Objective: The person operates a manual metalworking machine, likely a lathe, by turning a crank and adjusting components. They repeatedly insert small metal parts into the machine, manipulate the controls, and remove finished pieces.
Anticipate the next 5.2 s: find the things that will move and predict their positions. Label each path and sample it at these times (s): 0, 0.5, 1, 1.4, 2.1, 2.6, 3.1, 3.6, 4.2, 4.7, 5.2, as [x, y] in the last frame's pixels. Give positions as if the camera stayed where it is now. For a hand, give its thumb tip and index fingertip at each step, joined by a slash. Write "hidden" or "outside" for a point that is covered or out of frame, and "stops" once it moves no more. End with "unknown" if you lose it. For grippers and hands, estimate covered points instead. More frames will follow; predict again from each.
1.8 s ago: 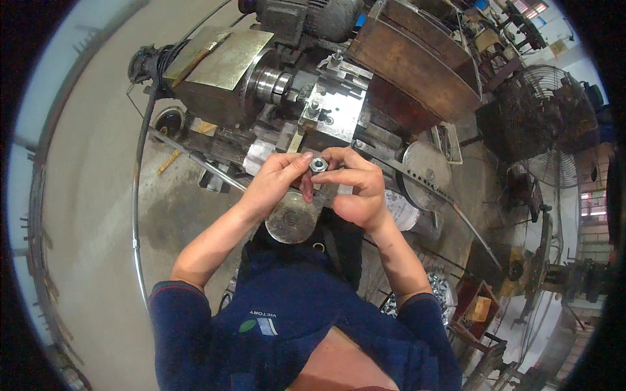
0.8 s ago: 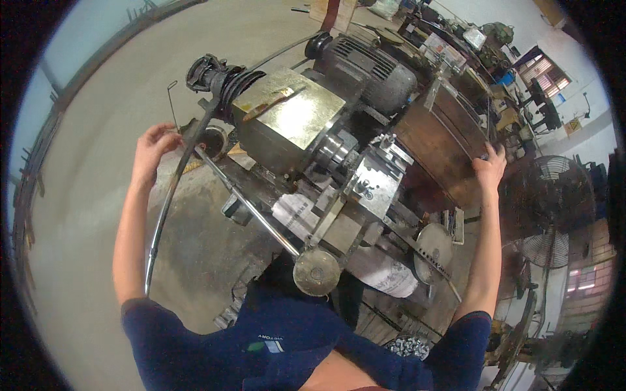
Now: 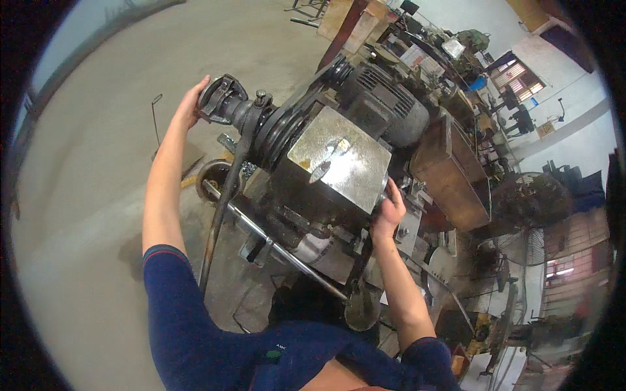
metal hex key: hidden hidden hidden hidden hidden hidden hidden [428, 299] [426, 289] [436, 318] [429, 228]
lathe spindle with collet chuck: [383, 198] hidden hidden hidden [366, 202] [362, 186] [380, 203] stops
left hand: [208, 78]/[217, 89] [214, 88]/[220, 83] [214, 81]/[224, 84] [204, 85]/[215, 85] [220, 101]/[226, 82] [166, 103]/[165, 102] [117, 197]/[119, 197] [158, 190]/[152, 186] [304, 247]/[298, 234] [303, 239]/[295, 233] [300, 238]/[296, 231]
right hand: [383, 199]/[388, 179] [394, 197]/[391, 187] [392, 193]/[388, 185] [384, 197]/[382, 185] [381, 196]/[378, 183] [367, 185]/[380, 174] [433, 286]/[441, 268] [426, 308]/[429, 301] [424, 288]/[424, 289] [445, 319]/[445, 316] [433, 234]/[435, 238]

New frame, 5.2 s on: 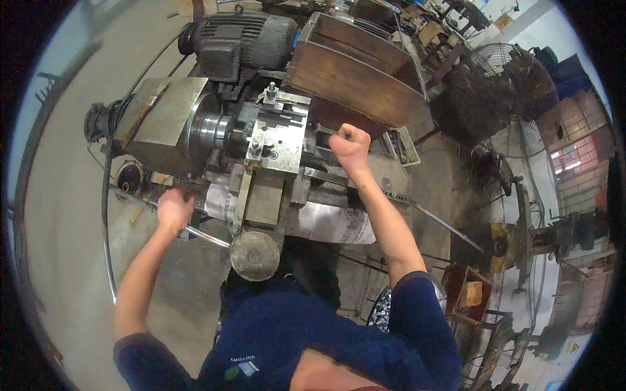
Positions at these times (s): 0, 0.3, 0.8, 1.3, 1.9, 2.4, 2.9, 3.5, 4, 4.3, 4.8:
metal hex key: [328, 133] [320, 131] [317, 134] [314, 135] [312, 132] [324, 118] [321, 124] [319, 131] [316, 126] [324, 122] [383, 199]
right hand: [337, 138]/[344, 142] [329, 136]/[338, 138] [316, 149]/[325, 151] [310, 152]/[317, 154] [313, 140]/[317, 145] [335, 101]/[335, 109] [332, 123]/[335, 130] [324, 136]/[326, 140] [323, 130]/[326, 136] [329, 114]/[334, 120] [391, 214]/[389, 217]

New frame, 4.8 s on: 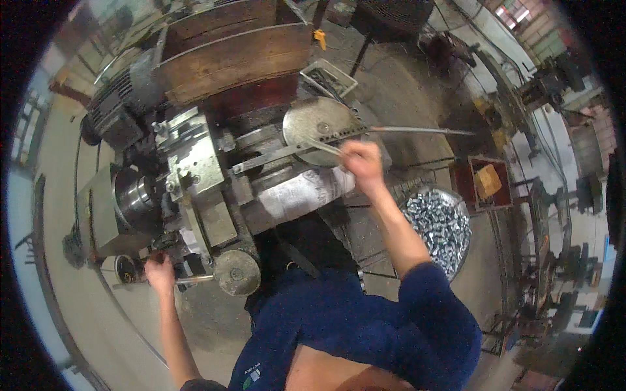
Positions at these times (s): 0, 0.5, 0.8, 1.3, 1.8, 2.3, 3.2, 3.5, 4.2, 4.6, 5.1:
small steel hex fitting: hidden hidden hidden [416, 198] [418, 191] [438, 187] [242, 195] [232, 194] [180, 171] [177, 176] hidden
metal hex key: [326, 148] [361, 152] [351, 155] hidden hidden hidden hidden hidden hidden hidden hidden
long curved clamping lever: [112, 308] [112, 308] [112, 308] [112, 308] [112, 308] [112, 308] [112, 308] [112, 308] [117, 303] [136, 310] [153, 325]
left hand: [166, 254]/[162, 252] [166, 253]/[160, 249] [160, 252]/[157, 249] [161, 250]/[156, 247] [167, 252]/[164, 249] [173, 245]/[170, 238] [232, 214]/[232, 191] [203, 212]/[211, 189] [121, 308]/[107, 297] [158, 335]/[145, 333] [182, 364]/[177, 362]
right hand: [343, 158]/[343, 162] [365, 163]/[366, 161] [352, 168]/[354, 158] [420, 205]/[421, 198] [415, 195]/[422, 191] [435, 190]/[432, 183] [264, 238]/[240, 231] [250, 239]/[222, 228] [183, 190]/[177, 184] [174, 191]/[172, 187] [169, 189]/[170, 180]

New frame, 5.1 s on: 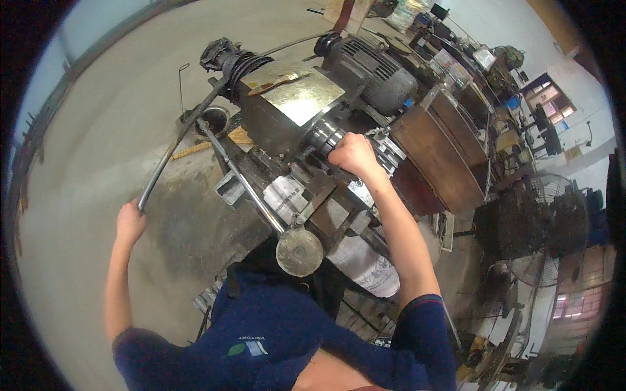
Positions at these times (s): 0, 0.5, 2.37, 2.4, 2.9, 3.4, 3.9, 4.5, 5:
long curved clamping lever: [161, 166] [142, 145] [157, 131] stops
steel feed lever with large disc: [450, 323] hidden [441, 299] [440, 300] [412, 317] [404, 318] [408, 316] [443, 316] [443, 316]
left hand: [139, 214]/[138, 207] [114, 182]/[116, 175] [216, 160]/[215, 156] [213, 152]/[213, 153] [222, 147]/[222, 145] [221, 145]/[217, 143] [218, 143]/[217, 143] [214, 168]/[210, 166] [228, 194]/[222, 189]
right hand: [337, 158]/[341, 155] [338, 158]/[343, 158] [437, 313]/[446, 305] [438, 314]/[446, 307] [398, 344]/[404, 344] [383, 346]/[385, 347] [391, 343]/[393, 346] [404, 318]/[424, 310] [390, 315]/[396, 308]

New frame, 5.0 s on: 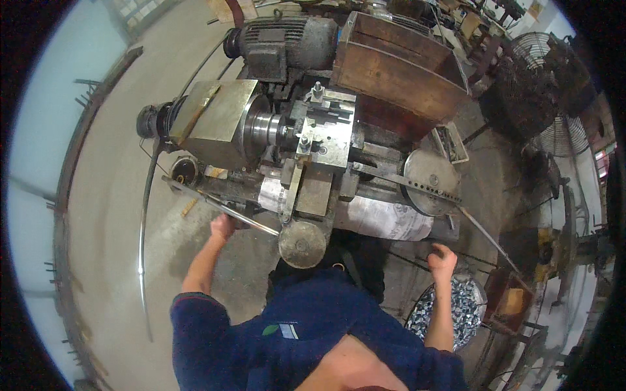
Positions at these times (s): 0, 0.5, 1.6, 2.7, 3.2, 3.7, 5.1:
small steel hex fitting: [287, 131] [287, 131] [289, 130] [298, 137] [316, 188] [321, 201] [332, 200]
long curved clamping lever: [146, 205] [146, 205] [141, 208] [157, 221] [163, 222] stops
left hand: [237, 219]/[230, 218] [180, 213]/[176, 205] [138, 245]/[137, 246] [175, 239]/[166, 238] [304, 188]/[312, 196] [307, 197]/[317, 216] [318, 196]/[332, 215]
right hand: [435, 255]/[438, 246] [375, 157]/[368, 138] [293, 142]/[294, 137] [296, 148]/[293, 138] [325, 220]/[315, 206] [335, 235]/[318, 213] [341, 228]/[328, 212]

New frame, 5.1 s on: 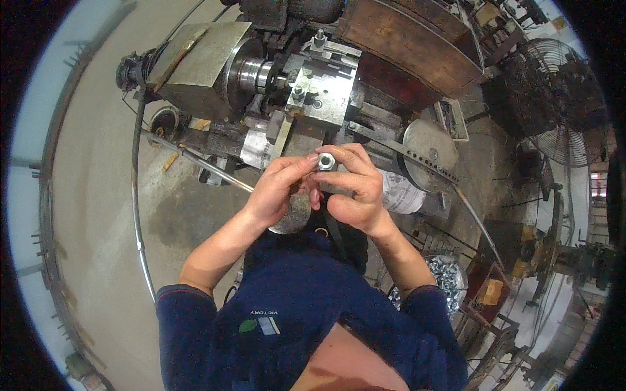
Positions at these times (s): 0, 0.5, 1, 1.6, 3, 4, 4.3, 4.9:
small steel hex fitting: [326, 161] [324, 172] [333, 179] [328, 181] hidden hidden hidden hidden
left hand: [309, 155]/[323, 178] [321, 169]/[317, 191] [322, 187]/[327, 175] [323, 185]/[319, 183] [233, 160]/[235, 154] [274, 109]/[286, 81] [279, 116]/[283, 101] [223, 145]/[224, 142]
right hand: [332, 194]/[319, 175] [338, 201]/[322, 187] [354, 200]/[335, 191] [342, 208]/[327, 195] [460, 85]/[461, 67] [461, 229]/[461, 214] [458, 241]/[458, 228] [432, 276]/[439, 267]

